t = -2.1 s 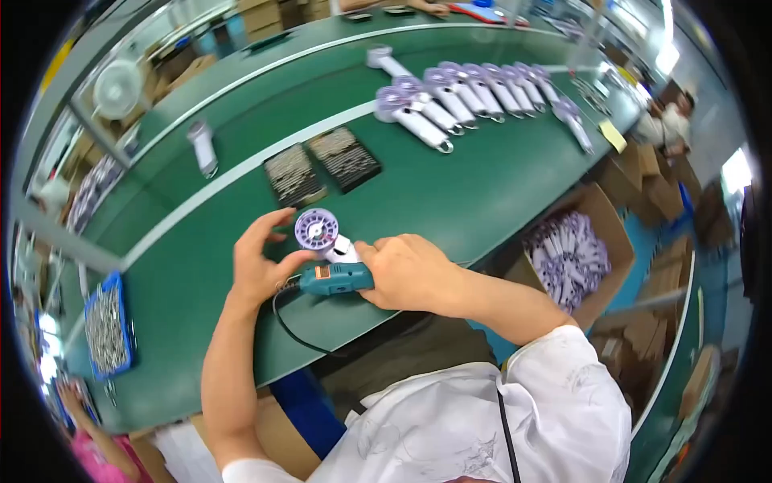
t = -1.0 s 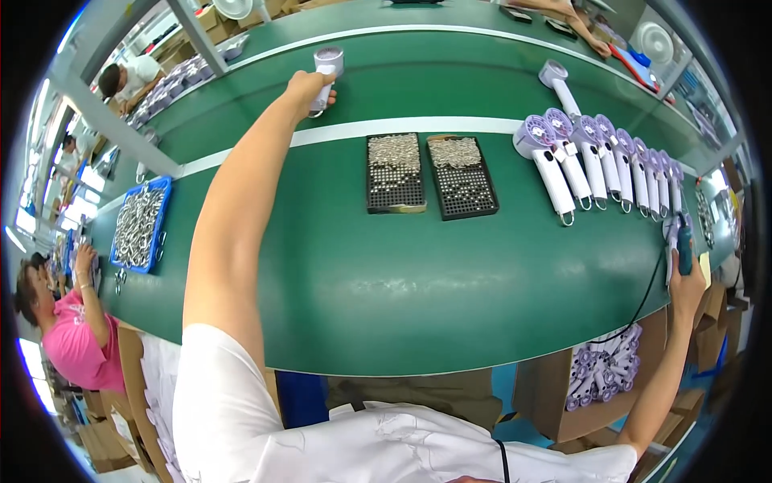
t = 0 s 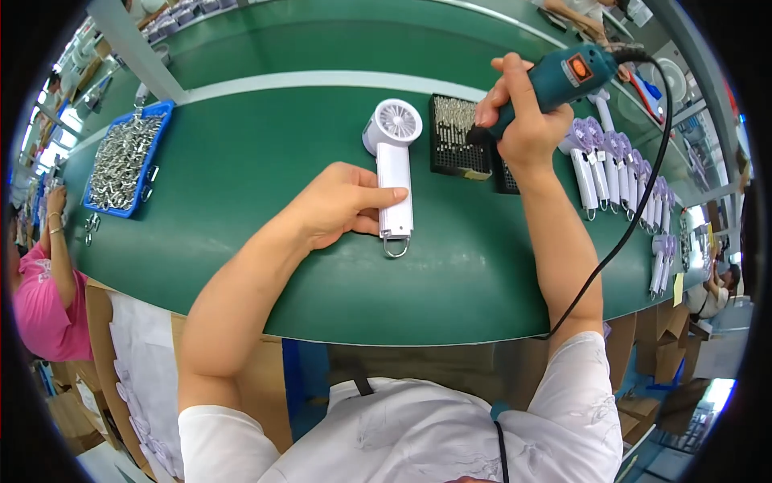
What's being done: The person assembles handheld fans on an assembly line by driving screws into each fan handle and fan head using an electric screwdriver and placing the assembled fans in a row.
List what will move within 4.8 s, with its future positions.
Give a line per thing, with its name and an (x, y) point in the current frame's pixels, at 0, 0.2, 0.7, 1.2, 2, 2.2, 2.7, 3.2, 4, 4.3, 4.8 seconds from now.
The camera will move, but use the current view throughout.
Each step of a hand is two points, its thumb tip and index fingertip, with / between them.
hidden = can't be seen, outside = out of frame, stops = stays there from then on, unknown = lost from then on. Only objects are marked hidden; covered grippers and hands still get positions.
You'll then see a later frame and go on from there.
teal electric screwdriver: (545, 88) (544, 85) (542, 88) (524, 91) (564, 101) (551, 132) (535, 152) (522, 163) (446, 121) (437, 136) (499, 89)
white and purple handheld fan: (393, 169) (393, 166) (394, 167) (394, 164) (388, 157) (386, 158) (389, 158) (393, 153) (378, 209) (404, 227) (420, 240)
left hand: (402, 191)/(399, 201) (404, 185)/(401, 202) (407, 186)/(407, 204) (411, 189)/(409, 201) (406, 177)/(403, 189) (406, 178)/(403, 190) (410, 180)/(409, 194) (411, 178)/(410, 189) (371, 243)/(338, 219) (399, 254)/(369, 224) (417, 225)/(419, 170)
right hand: (507, 61)/(497, 63) (508, 58)/(497, 64) (509, 59)/(495, 63) (470, 86)/(470, 92) (553, 62)/(525, 61) (546, 89)/(495, 89) (475, 136)/(451, 140) (442, 157)/(445, 170) (413, 147)/(424, 149) (420, 167)/(433, 165) (459, 104)/(467, 110)

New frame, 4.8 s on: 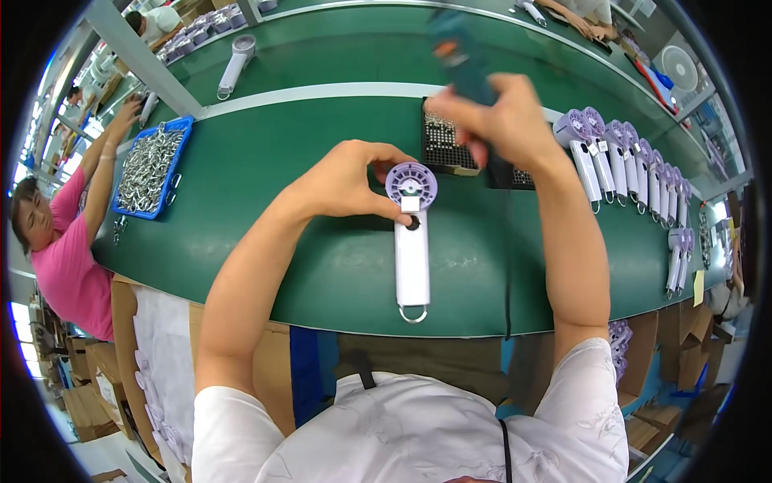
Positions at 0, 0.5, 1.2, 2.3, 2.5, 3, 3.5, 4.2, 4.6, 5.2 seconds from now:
teal electric screwdriver: (473, 85) (525, 74) (522, 77) (509, 95) (504, 95) (490, 100) (502, 99) (542, 105) (541, 107) (549, 112)
white and purple handheld fan: (411, 235) (438, 245) stops
left hand: (407, 221)/(410, 170) (434, 232)/(433, 177) (432, 230)/(432, 208) (441, 229)/(432, 170) (439, 230)/(432, 180) (438, 231)/(430, 185) (438, 229)/(429, 182) (434, 230)/(434, 169) (423, 206)/(428, 190) (421, 202)/(426, 189)
right hand: (433, 103)/(447, 109) (482, 53)/(481, 63) (481, 55)/(480, 64) (465, 72)/(444, 78) (456, 77)/(437, 87) (417, 98)/(424, 120) (444, 84)/(435, 98) (527, 68)/(487, 75) (537, 69)/(489, 78) (553, 73)/(499, 71)

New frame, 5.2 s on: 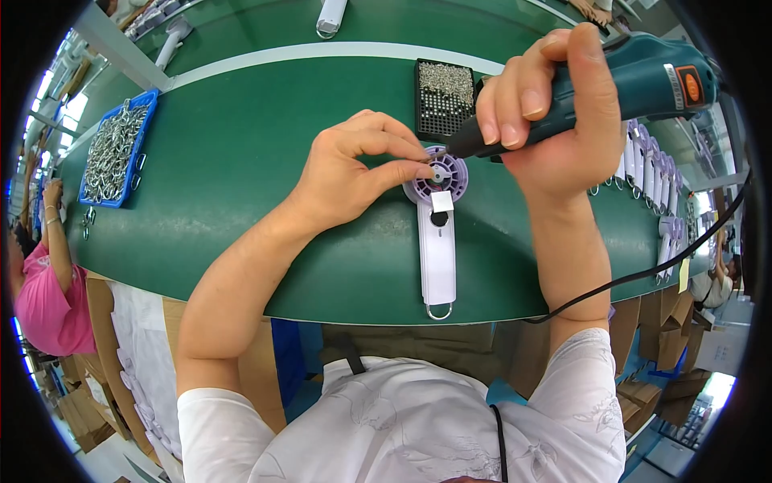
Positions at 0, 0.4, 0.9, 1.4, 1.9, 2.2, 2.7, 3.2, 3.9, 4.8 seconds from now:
teal electric screwdriver: (594, 93) (605, 99) (599, 101) (597, 102) (598, 104) (597, 104) (585, 98) (556, 89) (578, 88) (617, 119)
left hand: (417, 176)/(423, 161) (415, 171)/(425, 142) (416, 173)/(431, 126) (415, 171)/(430, 130) (414, 169)/(429, 131) (416, 172)/(429, 134) (426, 210)/(448, 141) (428, 210)/(436, 145) (425, 206)/(426, 160) (432, 208)/(440, 142)
right hand: (598, 51)/(543, 36) (615, 59)/(563, 37) (609, 61)/(551, 39) (604, 62)/(548, 43) (588, 62)/(532, 61) (585, 63)/(533, 59) (556, 58)/(512, 59) (492, 62)/(465, 66) (484, 85)/(473, 85) (599, 84)/(585, 87)

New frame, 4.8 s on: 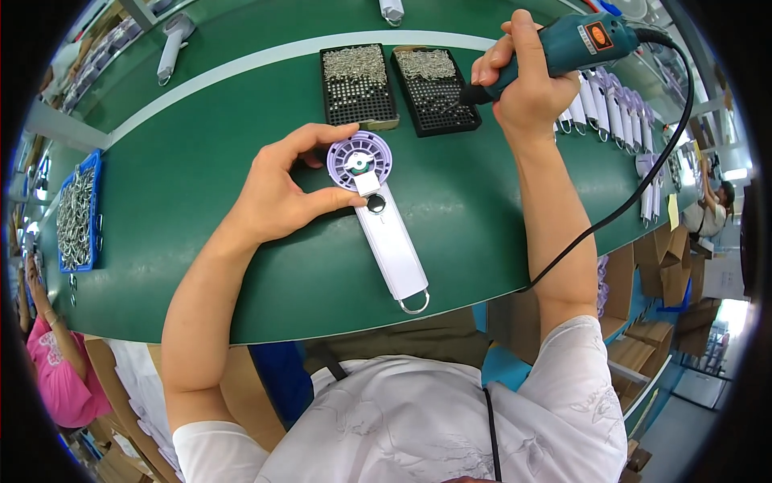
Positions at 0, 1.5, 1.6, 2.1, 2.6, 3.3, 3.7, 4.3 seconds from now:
teal electric screwdriver: (552, 54) (501, 27) (495, 27) (400, 15) outside outside outside (508, 4)
white and purple handheld fan: (380, 217) (394, 211) stops
left hand: (359, 203)/(353, 132) (373, 200)/(365, 130) stops
right hand: (520, 19)/(506, 27) outside outside/(406, 1) (304, 34)/(322, 50) outside/(349, 0) outside outside/(361, 6) outside

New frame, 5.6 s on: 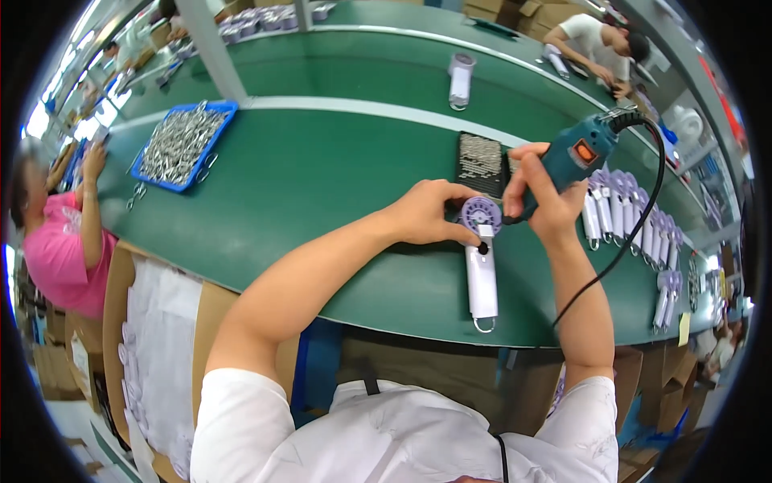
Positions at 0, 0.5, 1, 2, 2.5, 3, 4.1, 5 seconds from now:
teal electric screwdriver: (560, 165) (480, 287) (647, 315) (658, 215) (550, 120) (544, 121) (523, 114) (539, 141)
white and purple handheld fan: (481, 257) (484, 254) (652, 296) stops
white and purple handheld fan: (461, 80) (461, 80) (461, 80) (410, 131) (418, 175) (423, 181) (426, 180) (419, 175)
left hand: (478, 245)/(485, 202) (472, 247)/(480, 203) (471, 83)/(440, 86) (428, 135)/(428, 146) (433, 187)/(420, 195) (436, 198)/(422, 207) (440, 202)/(427, 205) (436, 194)/(426, 202)
right hand: (532, 162)/(525, 158) (492, 309)/(515, 285) (641, 322)/(647, 326) (643, 187)/(628, 174) (521, 96)/(514, 102) (518, 97)/(511, 105) (492, 90)/(491, 115) (542, 109)/(506, 110)

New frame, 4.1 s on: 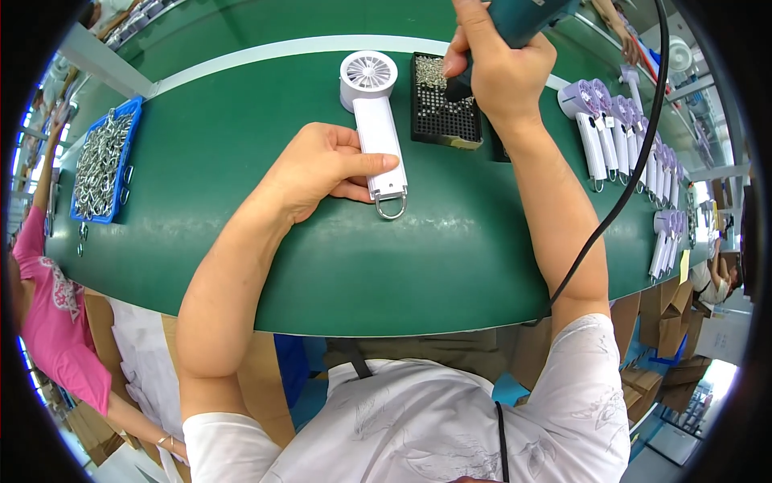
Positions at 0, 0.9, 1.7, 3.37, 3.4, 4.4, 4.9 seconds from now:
teal electric screwdriver: (507, 27) (552, 73) (521, 117) (482, 140) (483, 138) (569, 54) (568, 57)
white and purple handheld fan: (375, 127) (365, 122) (371, 121) (428, 232) (429, 232) (447, 234) (446, 235)
left hand: (397, 159)/(382, 161) (390, 148)/(380, 156) (394, 153)/(386, 160) (416, 219)/(438, 148) (416, 217)/(437, 147) (432, 217)/(441, 151) (432, 217)/(442, 150)
right hand: outside/(456, 30) (555, 20)/(488, 19) (415, 104)/(415, 126) (458, 168)/(454, 158) (459, 166)/(455, 159) (538, 14)/(527, 32) (534, 15)/(524, 35)

